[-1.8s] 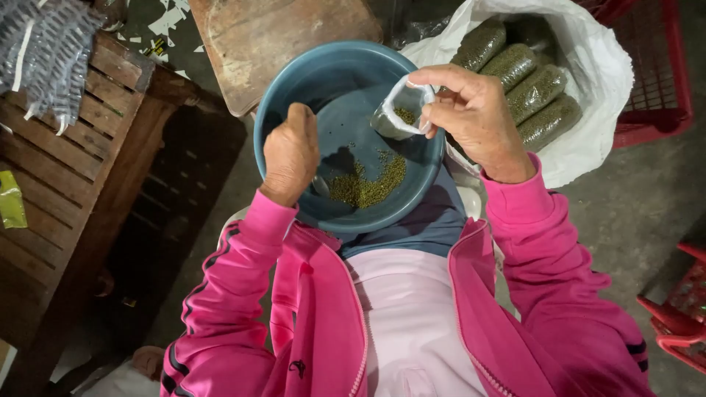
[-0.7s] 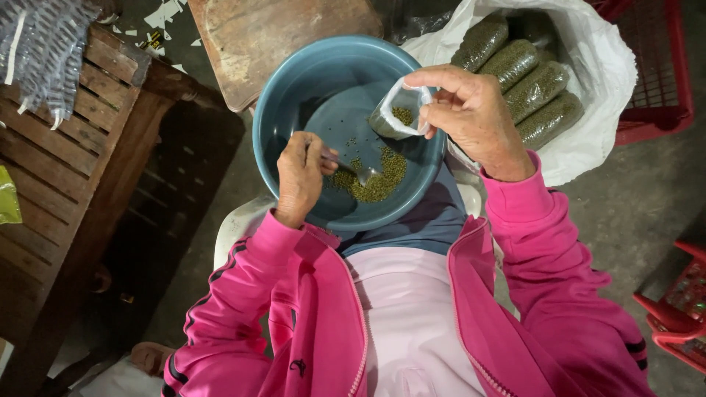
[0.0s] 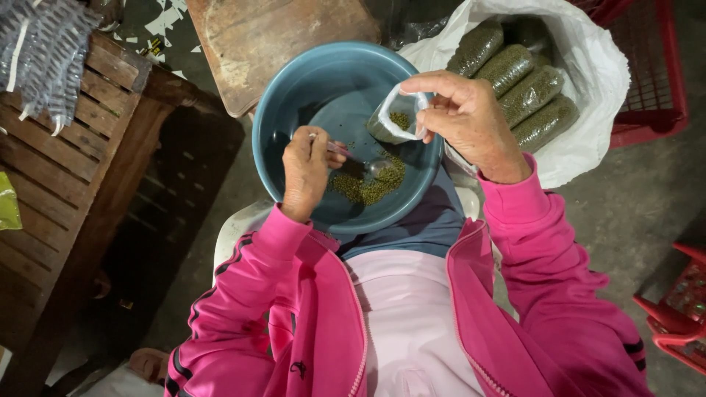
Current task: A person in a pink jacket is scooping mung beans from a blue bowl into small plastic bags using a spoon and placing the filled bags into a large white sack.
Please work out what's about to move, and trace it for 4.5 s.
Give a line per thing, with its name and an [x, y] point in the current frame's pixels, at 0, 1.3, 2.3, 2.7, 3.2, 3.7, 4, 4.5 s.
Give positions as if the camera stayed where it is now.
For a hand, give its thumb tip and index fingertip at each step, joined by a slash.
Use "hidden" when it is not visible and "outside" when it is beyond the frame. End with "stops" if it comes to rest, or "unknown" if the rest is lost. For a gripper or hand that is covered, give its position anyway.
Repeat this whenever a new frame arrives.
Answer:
metal spoon: [352, 158] [375, 108] [317, 136] [295, 157] [347, 167] [330, 139] [346, 162] [318, 150]
small open plastic bag of mung beans: [397, 117] [392, 132] [395, 120] stops
left hand: [321, 134]/[328, 141] [385, 77]/[367, 74] [286, 120]/[295, 125] [271, 122]/[276, 127] [325, 127]/[332, 136] [295, 124]/[305, 130] [317, 140]/[328, 145] [284, 128]/[294, 133]
right hand: [421, 118]/[402, 93] [409, 134]/[389, 104] [431, 121]/[410, 91] [428, 122]/[408, 91] [422, 122]/[400, 96] stops

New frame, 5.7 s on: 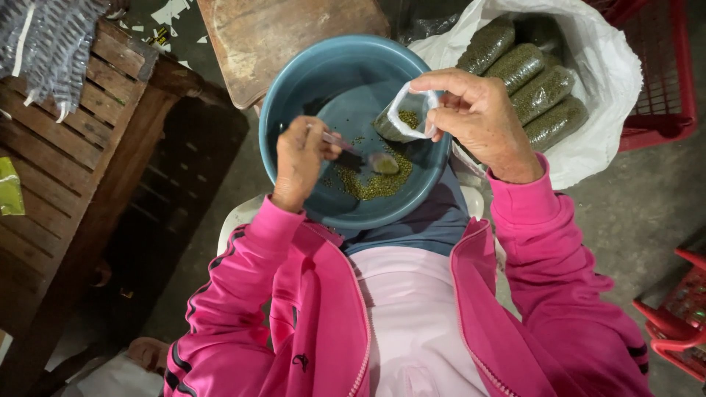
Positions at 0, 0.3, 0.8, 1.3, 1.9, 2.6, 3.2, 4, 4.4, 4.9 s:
metal spoon: [353, 151] [357, 162] [345, 141] [349, 158] [347, 118] [329, 107] [334, 180] [340, 149] [355, 129] [344, 146]
small open plastic bag of mung beans: [405, 116] [405, 116] [404, 117] [403, 119] [399, 130] [404, 125] [409, 111] [408, 112] [412, 105] [406, 110]
left hand: [318, 124]/[325, 131] [323, 135]/[333, 140] [310, 124]/[320, 128] [314, 131]/[325, 137] [288, 85]/[303, 89] [283, 61]/[301, 60] [321, 109]/[319, 119] [320, 121]/[324, 126] [324, 116]/[330, 118] [310, 130]/[319, 133]
right hand: [433, 118]/[412, 93] [432, 119]/[412, 94] [430, 118]/[410, 95] [434, 123]/[415, 93] [422, 129]/[398, 99] [419, 125]/[403, 100] [433, 113]/[416, 84] [434, 112]/[415, 85] [438, 104]/[422, 77] [431, 109]/[415, 84]

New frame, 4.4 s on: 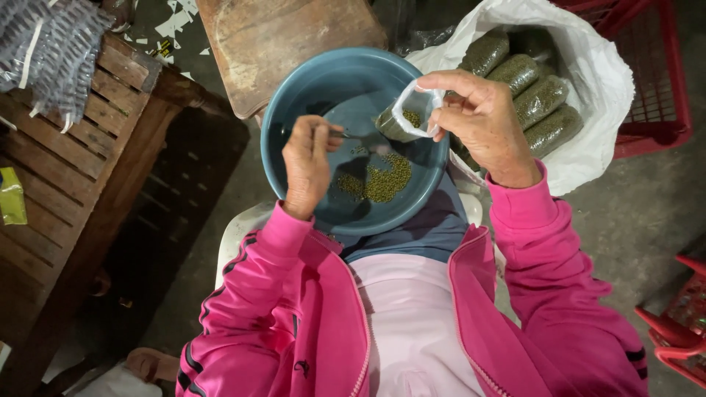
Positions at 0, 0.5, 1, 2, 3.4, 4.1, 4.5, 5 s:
metal spoon: [353, 138] [336, 157] [347, 172] [270, 154] [313, 132] [334, 126] [336, 128] [343, 134]
small open plastic bag of mung beans: [408, 115] [402, 120] [404, 125] [393, 125] stops
left hand: [322, 125]/[328, 128] [309, 139]/[317, 142] [304, 130]/[315, 132] [286, 135]/[294, 139] [295, 119]/[298, 118] [320, 126]/[316, 132] [317, 161]/[327, 154] [371, 185]/[386, 182]
right hand: [433, 114]/[417, 88] [426, 119]/[410, 95] [435, 129]/[415, 96] [421, 125]/[401, 102] [421, 127]/[397, 105] [422, 122]/[400, 101] [418, 126]/[398, 103] [420, 128]/[399, 103]

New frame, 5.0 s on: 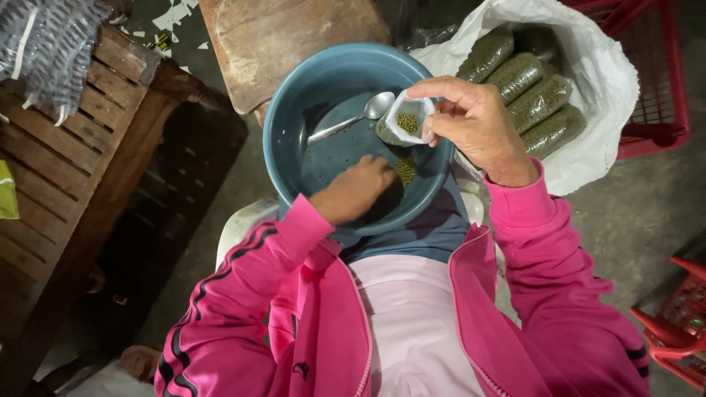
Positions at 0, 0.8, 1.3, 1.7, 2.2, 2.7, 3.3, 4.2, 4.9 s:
small open plastic bag of mung beans: [405, 121] [402, 136] [414, 137] [428, 126] [424, 110] [422, 122] [414, 123] [413, 118] [414, 109]
left hand: [374, 183]/[389, 180] [377, 161]/[374, 155] [405, 116]/[414, 115] [406, 114]/[412, 121] [411, 155]/[409, 136] [405, 131]/[406, 139] [400, 114]/[392, 87] [385, 108]/[390, 97] [354, 161]/[358, 149]
right hand: [428, 124]/[408, 98] [429, 137]/[407, 107] [421, 126]/[407, 100] [420, 119]/[410, 94] [439, 115]/[421, 87] [435, 114]/[411, 113] [431, 113]/[408, 98] [441, 111]/[414, 94] [433, 103]/[417, 85]

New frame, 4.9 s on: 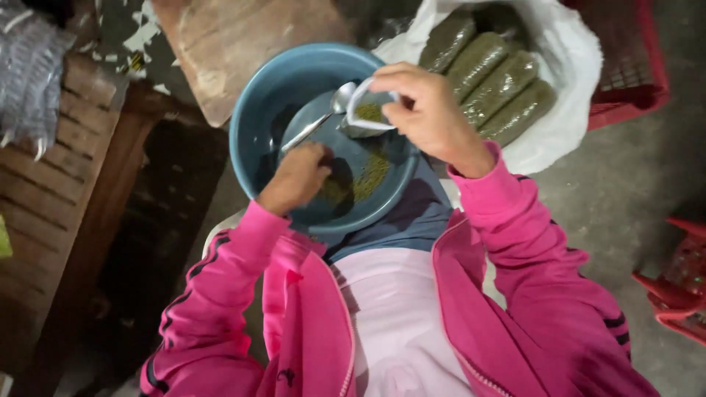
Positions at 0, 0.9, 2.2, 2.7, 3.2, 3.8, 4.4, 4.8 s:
small open plastic bag of mung beans: [368, 112] [364, 119] [374, 136] [377, 135] [372, 127] [382, 110] stops
left hand: [327, 169]/[330, 157] [341, 189]/[345, 195] [350, 124]/[358, 130] [348, 116]/[355, 128] [367, 111]/[362, 112] [364, 167]/[361, 166] [352, 168]/[360, 174] [378, 165]/[384, 150]
right hand: [387, 103]/[367, 88] [382, 116]/[356, 98] [377, 126]/[352, 100] [378, 126]/[354, 98] [386, 119]/[358, 93] [405, 109]/[383, 74] [404, 113]/[381, 79] [400, 111]/[377, 78]

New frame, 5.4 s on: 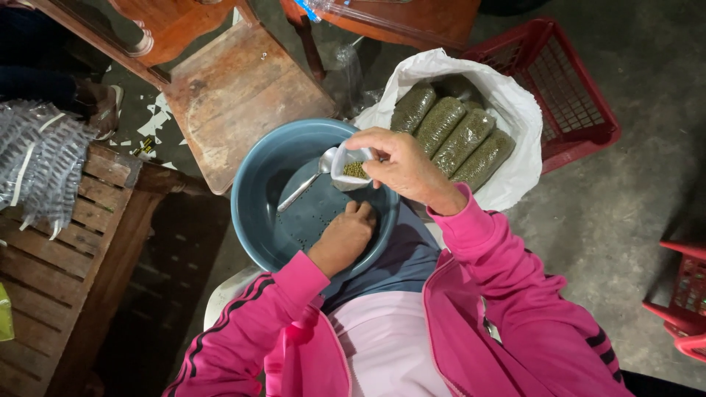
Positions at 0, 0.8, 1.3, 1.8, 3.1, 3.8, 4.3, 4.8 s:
small open plastic bag of mung beans: [353, 169] [347, 180] [354, 188] [354, 180] [347, 171] [346, 173] [342, 178] [338, 185]
left hand: [365, 226]/[367, 222] [347, 229]/[352, 223] [338, 181]/[344, 183] [347, 174]/[353, 177] [308, 226]/[312, 223] [345, 232]/[352, 227] [348, 238]/[351, 238] [327, 222]/[328, 216]
right hand: [368, 168]/[345, 145] [363, 179]/[334, 158] [359, 186]/[329, 163] [356, 177]/[333, 154] [365, 173]/[342, 148] [364, 174]/[336, 153] [359, 179]/[331, 160] [358, 185]/[329, 167]

